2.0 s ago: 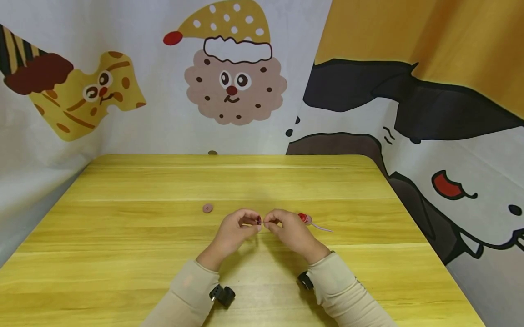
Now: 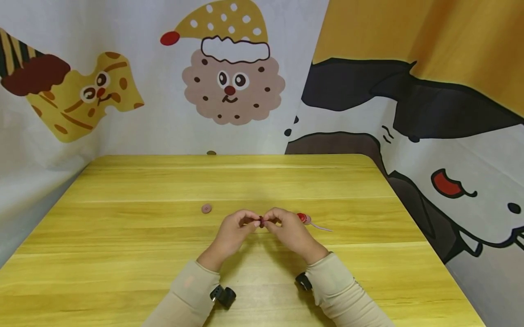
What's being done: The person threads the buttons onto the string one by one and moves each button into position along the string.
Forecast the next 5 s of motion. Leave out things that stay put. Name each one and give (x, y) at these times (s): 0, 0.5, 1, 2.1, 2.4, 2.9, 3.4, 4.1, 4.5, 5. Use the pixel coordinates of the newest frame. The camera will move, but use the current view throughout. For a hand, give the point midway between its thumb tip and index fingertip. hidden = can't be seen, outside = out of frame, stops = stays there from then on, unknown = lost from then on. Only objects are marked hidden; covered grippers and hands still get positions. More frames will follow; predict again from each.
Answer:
dark purple button: (261, 222) (260, 223) (259, 222) (260, 225) (262, 224) (267, 224) (273, 224) (287, 222) (290, 221) (297, 219)
left hand: (261, 222) (259, 223) (258, 222) (257, 223) (257, 223) (256, 223) (255, 223) (252, 223) stops
right hand: (264, 225) (263, 224) (260, 224) (259, 228) (261, 228) (267, 229) (272, 229) (286, 227) (290, 226) (296, 222)

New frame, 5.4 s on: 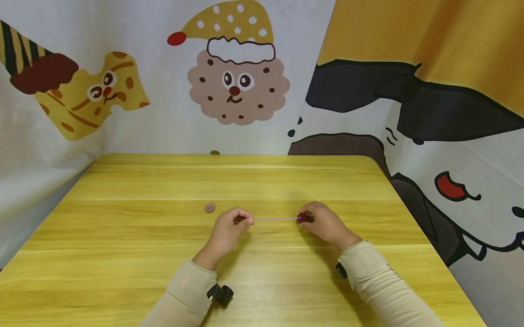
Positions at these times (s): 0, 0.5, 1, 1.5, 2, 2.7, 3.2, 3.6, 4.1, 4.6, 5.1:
left hand: (254, 222) (253, 221) (255, 222) (258, 223) (260, 223) (259, 225) (259, 225) (259, 225) (259, 224) (249, 218) (234, 210)
right hand: (301, 221) (301, 221) (301, 221) (298, 220) (288, 221) (268, 226) (261, 228) (260, 228) (259, 227) (262, 226) (263, 227)

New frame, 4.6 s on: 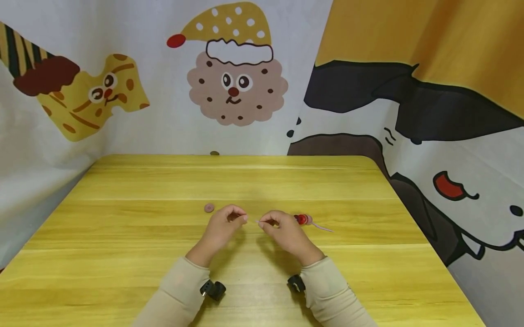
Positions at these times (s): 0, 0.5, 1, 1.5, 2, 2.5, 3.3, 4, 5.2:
left hand: (248, 218) (233, 209) (217, 201) (212, 201) (212, 203) (214, 206) (213, 211) (213, 210) (212, 201)
right hand: (260, 225) (262, 226) (267, 224) (269, 224) stops

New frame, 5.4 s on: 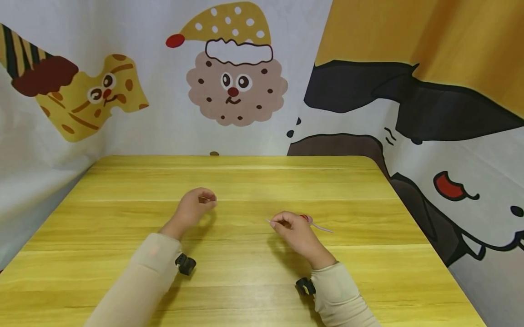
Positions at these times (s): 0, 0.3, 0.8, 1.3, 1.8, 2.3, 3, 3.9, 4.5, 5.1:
dusty pink button: (215, 202) (221, 204) (233, 208) (244, 213) (252, 216) (259, 221) (263, 223) stops
left hand: (216, 201) (223, 203) (234, 208) (246, 213) (255, 217) (261, 222) (265, 224) stops

